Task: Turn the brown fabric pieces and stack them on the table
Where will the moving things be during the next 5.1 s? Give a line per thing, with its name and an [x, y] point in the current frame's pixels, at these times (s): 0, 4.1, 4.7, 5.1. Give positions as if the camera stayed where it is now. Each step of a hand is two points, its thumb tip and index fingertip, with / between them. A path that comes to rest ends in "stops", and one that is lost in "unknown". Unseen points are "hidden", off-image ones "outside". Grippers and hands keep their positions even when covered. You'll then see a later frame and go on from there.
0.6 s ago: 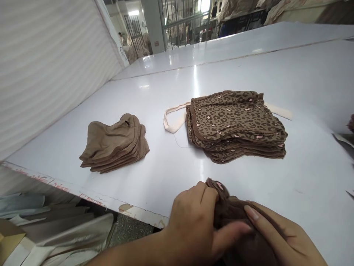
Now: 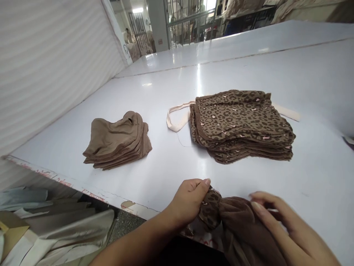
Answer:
brown fabric piece with leopard-print lining: [241, 229] [227, 233] [211, 248] [206, 234]
left hand: [215, 179]/[214, 200] [215, 182]/[213, 204] [215, 195]/[201, 210] [207, 177]/[198, 195]

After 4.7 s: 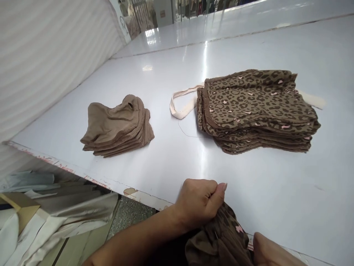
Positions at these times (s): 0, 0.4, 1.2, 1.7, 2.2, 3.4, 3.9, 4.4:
brown fabric piece with leopard-print lining: [218, 239] [214, 225] [232, 221] [253, 228] [250, 232] [240, 232] [249, 238] [229, 230]
left hand: [223, 187]/[207, 201] [217, 167]/[205, 185] [229, 211]/[220, 217] [230, 230]/[220, 234] [247, 216]/[236, 213] [226, 208]/[216, 215] [241, 223]/[239, 229] [227, 205]/[226, 214]

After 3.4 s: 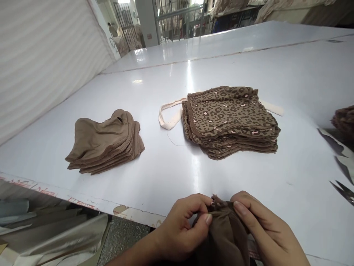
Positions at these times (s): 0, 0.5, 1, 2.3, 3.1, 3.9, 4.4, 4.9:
brown fabric piece with leopard-print lining: [226, 235] [233, 240] [216, 235] [223, 235] [206, 228] [217, 234] [217, 221] [220, 241]
left hand: [212, 213]/[204, 222] [225, 226]/[225, 233] [213, 210]/[213, 220] [215, 218]/[227, 222] [193, 200]/[200, 207] [214, 212]/[208, 217] [217, 215]/[213, 210] [218, 226]/[226, 228]
right hand: [233, 205]/[231, 220] [230, 194]/[228, 212] [226, 213]/[223, 211] [232, 217]/[222, 205] [236, 205]/[235, 206] [225, 217]/[220, 202] [226, 200]/[220, 203] [222, 216]/[215, 205]

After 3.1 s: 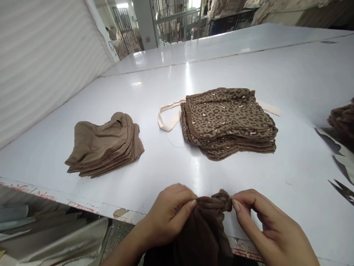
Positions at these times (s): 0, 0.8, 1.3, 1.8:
brown fabric piece with leopard-print lining: [206, 229] [216, 235] [216, 221] [220, 242]
left hand: [193, 201]/[200, 208] [214, 212]/[208, 218] [217, 216]/[212, 211] [217, 227]/[226, 229]
right hand: [236, 205]/[234, 206] [225, 218]/[219, 202] [225, 200]/[219, 203] [222, 216]/[214, 206]

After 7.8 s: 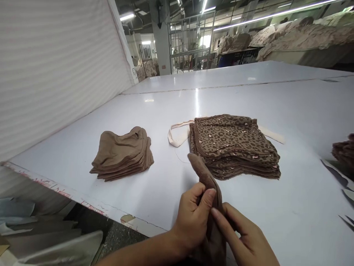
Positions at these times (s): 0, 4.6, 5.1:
brown fabric piece with leopard-print lining: [213, 218] [201, 216] [220, 222]
left hand: [213, 189]/[210, 203] [167, 170]/[169, 166] [172, 187]/[175, 187]

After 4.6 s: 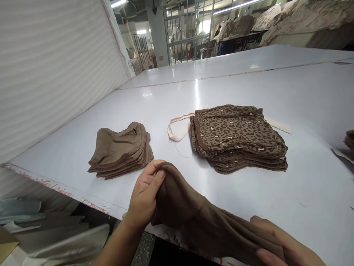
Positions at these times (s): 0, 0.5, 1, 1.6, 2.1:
brown fabric piece with leopard-print lining: [205, 218] [225, 223] [210, 209] [204, 190] [214, 197]
left hand: [166, 168]/[169, 164] [172, 186]/[176, 185] [183, 170]/[180, 164] [179, 194]/[177, 197] [198, 206]/[197, 196]

